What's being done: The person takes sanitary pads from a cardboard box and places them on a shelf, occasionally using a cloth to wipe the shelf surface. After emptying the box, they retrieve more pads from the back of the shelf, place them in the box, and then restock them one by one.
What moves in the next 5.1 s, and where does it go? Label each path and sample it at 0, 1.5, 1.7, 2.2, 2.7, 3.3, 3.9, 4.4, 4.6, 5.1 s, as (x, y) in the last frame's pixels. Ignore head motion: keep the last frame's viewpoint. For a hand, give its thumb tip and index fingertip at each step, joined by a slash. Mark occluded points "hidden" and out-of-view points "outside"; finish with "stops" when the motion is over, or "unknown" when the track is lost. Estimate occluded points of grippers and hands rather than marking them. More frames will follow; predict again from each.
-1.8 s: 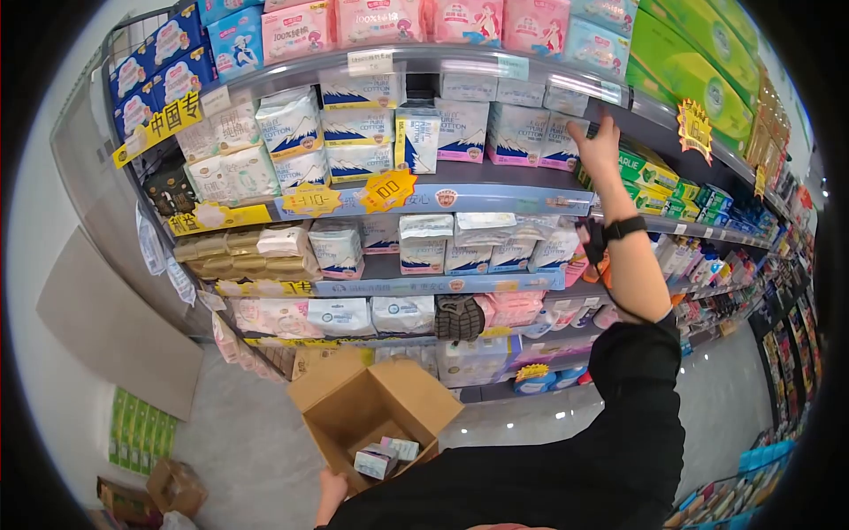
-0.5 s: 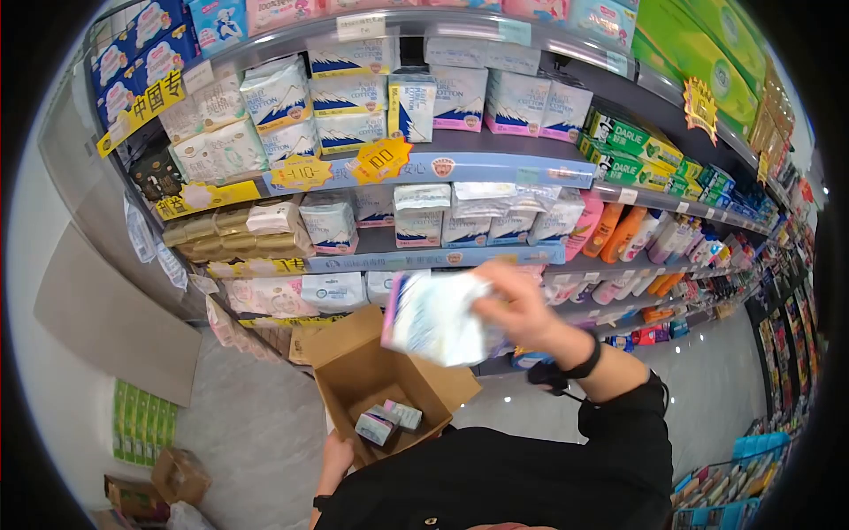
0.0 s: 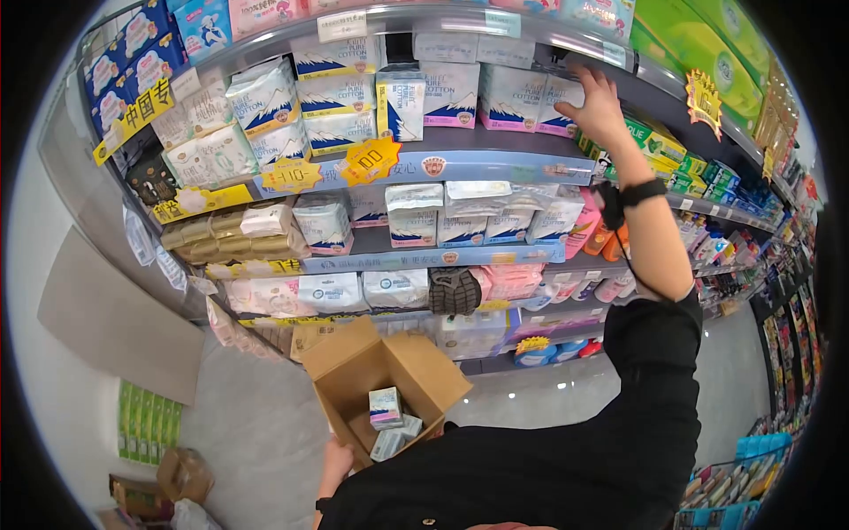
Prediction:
open cardboard box: (382, 391) (388, 393) (386, 395) (393, 394) (383, 395) (393, 387) (403, 391) (413, 390) (405, 390) (398, 390)
white and pink pad pack: (385, 407) (371, 427) (369, 425) (368, 420) (359, 429) (364, 417) hidden hidden hidden hidden
white and pink pad pack: (561, 106) (393, 405) (393, 406) (398, 405) (389, 411) (394, 402) hidden hidden hidden hidden
white and pink pad pack: (505, 52) (505, 52) (505, 52) (505, 52) (505, 50) (459, 261) (384, 402) (391, 401) (384, 403) (374, 405)
white and pink pad pack: (511, 99) (511, 99) (511, 99) (511, 99) (511, 99) (511, 99) (522, 193) (410, 442) (400, 442) (403, 439)
white and pink pad pack: (446, 46) (446, 46) (446, 46) (446, 46) (446, 46) (446, 46) (446, 46) (446, 46) (442, 45) (503, 51)
white and pink pad pack: (450, 94) (450, 94) (450, 94) (450, 94) (450, 94) (450, 94) (450, 94) (450, 94) (450, 94) (499, 106)
left hand: (348, 447)/(347, 438) (358, 449)/(353, 444) (356, 451)/(354, 446) (357, 447)/(351, 441) (355, 453)/(349, 449) (358, 440)/(355, 435) (365, 439)/(361, 434) (373, 441)/(369, 434) (372, 440)/(366, 431) (366, 445)/(363, 440)
right hand: (561, 100)/(572, 64) (520, 93)/(556, 71) (508, 82)/(533, 66) (511, 69)/(537, 54) (502, 69)/(516, 63) (479, 297)/(496, 210) (506, 229)/(498, 174) (482, 130)/(505, 74) (453, 53)/(484, 41) (500, 84)/(517, 69)

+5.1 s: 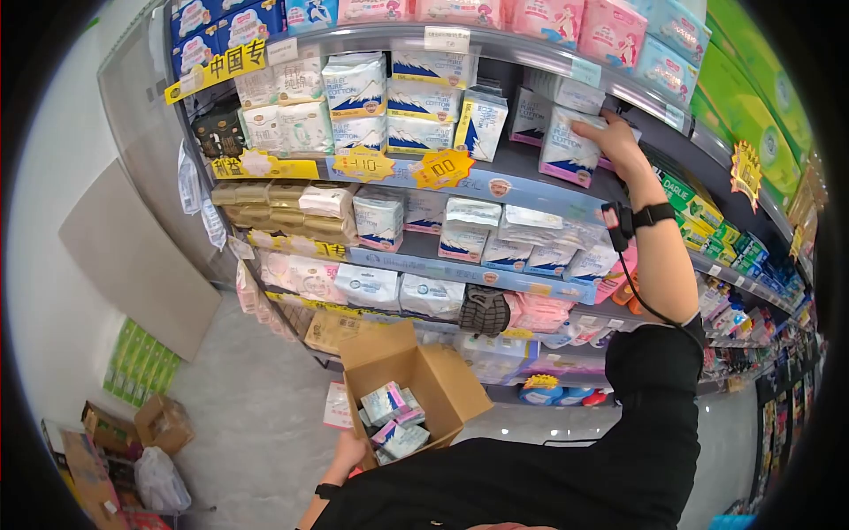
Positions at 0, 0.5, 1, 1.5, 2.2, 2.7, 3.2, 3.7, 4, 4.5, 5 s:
white and pink pad pack: (578, 95) (607, 139) (452, 338) (413, 428) (407, 428) hidden hidden hidden hidden hidden hidden
white and pink pad pack: (570, 146) (587, 154) (587, 154) (596, 144) (583, 137) (420, 390) (395, 391) (405, 383) (400, 386) (394, 393) hidden
white and pink pad pack: (625, 143) (625, 143) (625, 143) (625, 143) (625, 143) (625, 143) (614, 142) (613, 146) (613, 145) (605, 134) (399, 402)
right hand: (571, 126)/(586, 115) (607, 152)/(629, 121) (471, 347)/(468, 292) (566, 143)/(593, 111) (566, 128)/(587, 109) (435, 364)/(418, 321) (602, 142)/(608, 109) (613, 144)/(604, 96) (608, 149)/(609, 110) (611, 163)/(634, 114) (429, 361)/(416, 315)

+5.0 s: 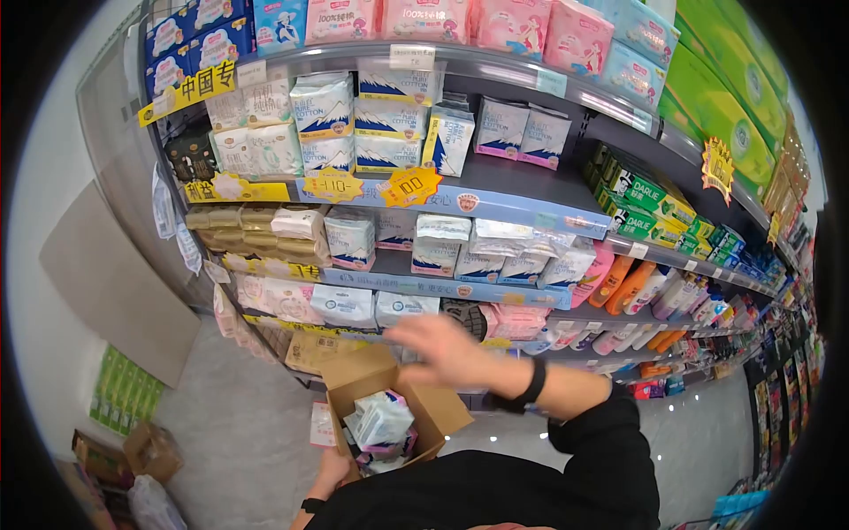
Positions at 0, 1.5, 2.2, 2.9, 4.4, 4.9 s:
open cardboard box: (387, 408) (377, 414) (377, 423) (364, 421) (295, 423) (313, 423)
white and pink pad pack: (544, 136) (544, 136) (549, 149) (406, 368) (320, 428) (337, 424)
white and pink pad pack: (501, 129) (500, 130) (515, 117) (386, 345) (293, 415) (311, 411)
left hand: (350, 454)/(344, 444) (350, 468)/(344, 466) (346, 468)/(341, 470) (340, 464)/(336, 464) (306, 467)/(306, 465) (317, 460)/(319, 459)
right hand: (408, 378)/(392, 334) (503, 131)/(518, 92) (518, 124)/(547, 94) (409, 388)/(409, 318) (458, 441)/(462, 435) (455, 443)/(460, 435)

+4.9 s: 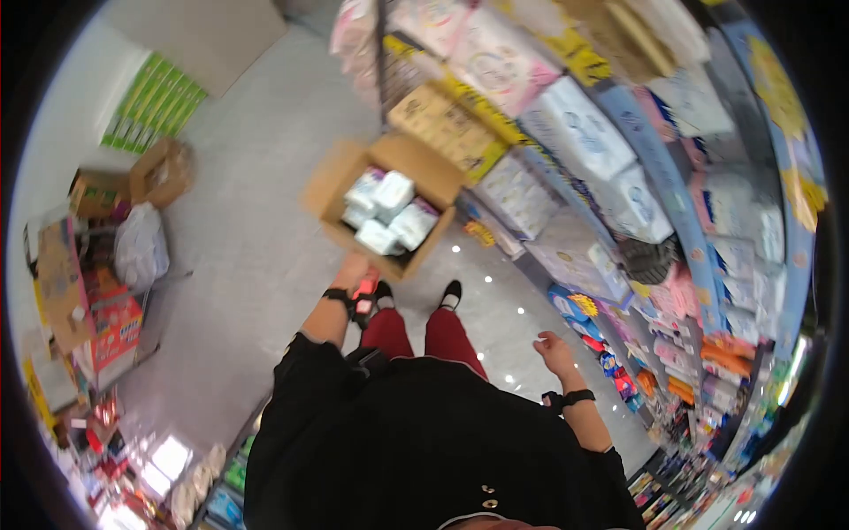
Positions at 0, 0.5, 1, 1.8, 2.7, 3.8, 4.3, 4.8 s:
dark gray checked cloth: (647, 258) (647, 258) (647, 258) (645, 247) (632, 321) (648, 357) hidden (802, 279)
white and pink pad pack: (414, 223) (436, 244) hidden hidden hidden hidden hidden hidden
white and pink pad pack: (393, 192) (416, 210) hidden hidden hidden hidden hidden hidden
left hand: (367, 256)/(368, 254) (400, 212)/(396, 222) (487, 237)/(481, 246) (458, 300)/(455, 301) (614, 225)/(643, 185) (588, 215)/(598, 180) (647, 293)/(658, 285) (587, 262)/(589, 249)
right hand: (533, 344)/(540, 336) (555, 366)/(563, 355) (674, 378)/(674, 373) (650, 263)/(681, 240) (647, 342)/(656, 336) (675, 365)/(677, 351) unknown

